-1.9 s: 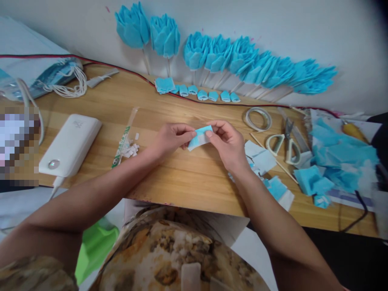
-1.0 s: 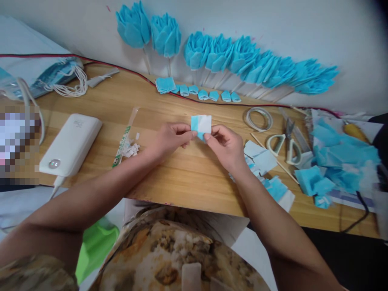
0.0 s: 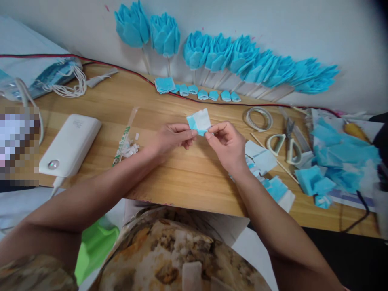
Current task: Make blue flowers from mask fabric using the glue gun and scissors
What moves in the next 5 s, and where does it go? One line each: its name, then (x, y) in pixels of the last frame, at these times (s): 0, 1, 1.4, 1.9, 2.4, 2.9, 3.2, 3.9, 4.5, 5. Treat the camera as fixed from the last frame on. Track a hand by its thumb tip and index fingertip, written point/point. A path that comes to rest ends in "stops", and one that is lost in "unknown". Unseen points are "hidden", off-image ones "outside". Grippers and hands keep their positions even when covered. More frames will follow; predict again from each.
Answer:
small blue and white mask fabric piece: (199, 122) (203, 138) (202, 142) (202, 142) (202, 137) (204, 134) (205, 130) (203, 134) stops
left hand: (200, 133)/(194, 138) (202, 140)/(197, 145) (205, 136)/(199, 143) (203, 134)/(198, 142) (199, 131)/(196, 138) (198, 132)/(196, 139) (201, 138)/(198, 144) (199, 139)/(194, 145) (203, 134)/(197, 142) (203, 135)/(197, 140)
right hand: (205, 134)/(207, 130) (205, 134)/(205, 130) (209, 138)/(206, 138) (208, 137)/(203, 136) (203, 131)/(206, 141) (198, 137)/(205, 143) (203, 132)/(208, 140) (210, 127)/(209, 141) (203, 134)/(208, 140) (201, 135)/(206, 141)

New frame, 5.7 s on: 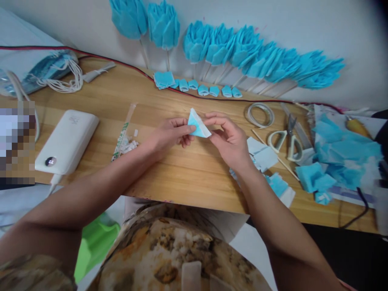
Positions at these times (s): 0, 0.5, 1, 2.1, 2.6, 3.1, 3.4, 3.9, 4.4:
right hand: (205, 132)/(202, 127) (200, 135)/(201, 136) (201, 138)/(201, 124) (198, 137)/(202, 119) (197, 138)/(200, 117) (205, 130)/(203, 124) (201, 134)/(204, 135) stops

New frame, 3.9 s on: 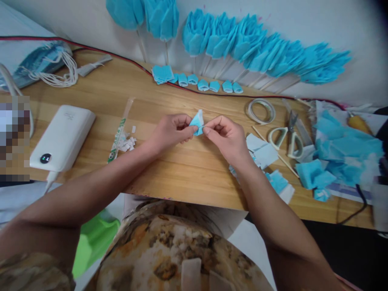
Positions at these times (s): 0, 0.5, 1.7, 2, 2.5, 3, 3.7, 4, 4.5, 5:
small blue and white mask fabric piece: (198, 124) (198, 123) (203, 121) (202, 121) (200, 129) (200, 134) (200, 133) (198, 129) stops
left hand: (197, 129)/(191, 133) (199, 129)/(192, 134) (200, 130)/(193, 136) (202, 128)/(196, 133) (199, 137)/(191, 139) (201, 138)/(194, 141) (205, 133)/(195, 138) (201, 130)/(193, 134) (200, 123)/(193, 132) (201, 124)/(193, 132)
right hand: (201, 129)/(206, 131) (203, 129)/(207, 130) (204, 126)/(207, 129) (203, 127)/(207, 130) (201, 129)/(203, 128) (206, 131)/(201, 129) (208, 131)/(198, 131) (210, 121)/(202, 121) (200, 129)/(206, 132) (202, 129)/(205, 131)

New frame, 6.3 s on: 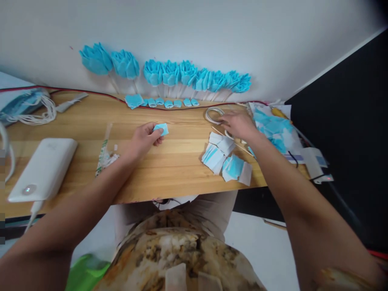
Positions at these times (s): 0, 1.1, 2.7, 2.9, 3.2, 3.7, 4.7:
small blue and white mask fabric piece: (161, 129) (170, 104) (158, 92) (161, 111) (162, 116) (164, 115) (169, 118)
thin white tape roll: (215, 116) (181, 113) (176, 101) (177, 118) (177, 122) (182, 119) (178, 132)
white-handled scissors: (238, 127) (238, 127) (238, 127) (238, 127) (237, 126) (267, 108) (199, 121)
left hand: (162, 130)/(162, 135) (171, 104)/(170, 109) (158, 93)/(161, 95) (162, 111)/(166, 110) (162, 117)/(164, 118) (166, 115)/(166, 117) (173, 118)/(168, 123)
right hand: (223, 124)/(218, 122) (192, 115)/(187, 114) (173, 155)/(173, 157) (238, 125)/(236, 127) (230, 128)/(243, 127) (258, 110)/(253, 109) (184, 133)/(190, 118)

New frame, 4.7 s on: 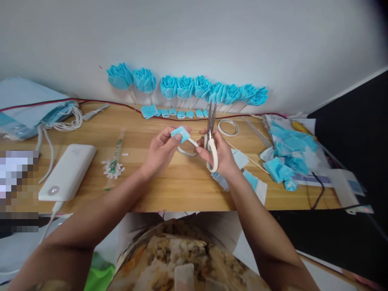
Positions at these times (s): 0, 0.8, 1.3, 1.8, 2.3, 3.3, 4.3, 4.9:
small blue and white mask fabric piece: (180, 134) (194, 153) (194, 155) (188, 147) (188, 145) (195, 155) (187, 145) (191, 150)
thin white tape roll: (188, 146) (194, 133) (195, 136) (197, 132) (191, 129) (193, 136) stops
white-handled scissors: (210, 137) (219, 134) (226, 132) (245, 125) (215, 141) (217, 135) (224, 144) (214, 142)
left hand: (185, 135)/(179, 138) (191, 155)/(194, 157) (191, 156)/(193, 159) (189, 147)/(185, 151) (188, 146)/(185, 151) (192, 154)/(193, 158) (187, 146)/(184, 151) (190, 150)/(188, 155)
right hand: (194, 148)/(201, 132) (208, 142)/(211, 126) (214, 138)/(217, 123) (222, 135)/(229, 118) (213, 148)/(213, 132) (205, 139)/(211, 130) (216, 148)/(220, 134) (209, 146)/(211, 137)

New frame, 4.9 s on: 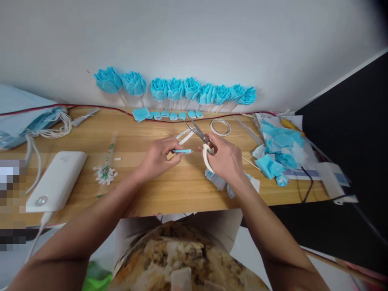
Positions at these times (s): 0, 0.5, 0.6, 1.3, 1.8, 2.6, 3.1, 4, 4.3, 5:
small blue and white mask fabric piece: (183, 151) (182, 151) (182, 151) (184, 153) (185, 155) (185, 156) (181, 151) (172, 144) (172, 139) (161, 130)
thin white tape roll: (185, 135) (185, 135) (185, 135) (187, 136) (186, 137) (189, 138) (188, 137) (184, 132) (205, 124) (219, 125)
white-handled scissors: (205, 142) (205, 143) (205, 143) (206, 143) (208, 143) (208, 142) (217, 136) (202, 144) (202, 144) (195, 143)
left hand: (181, 152)/(180, 156) (181, 151)/(180, 156) (181, 151)/(180, 156) (183, 153)/(182, 158) (182, 154)/(183, 159) (183, 156)/(184, 161) (181, 152)/(178, 156) (176, 144)/(169, 149) (175, 138)/(169, 141) (166, 131)/(163, 134)

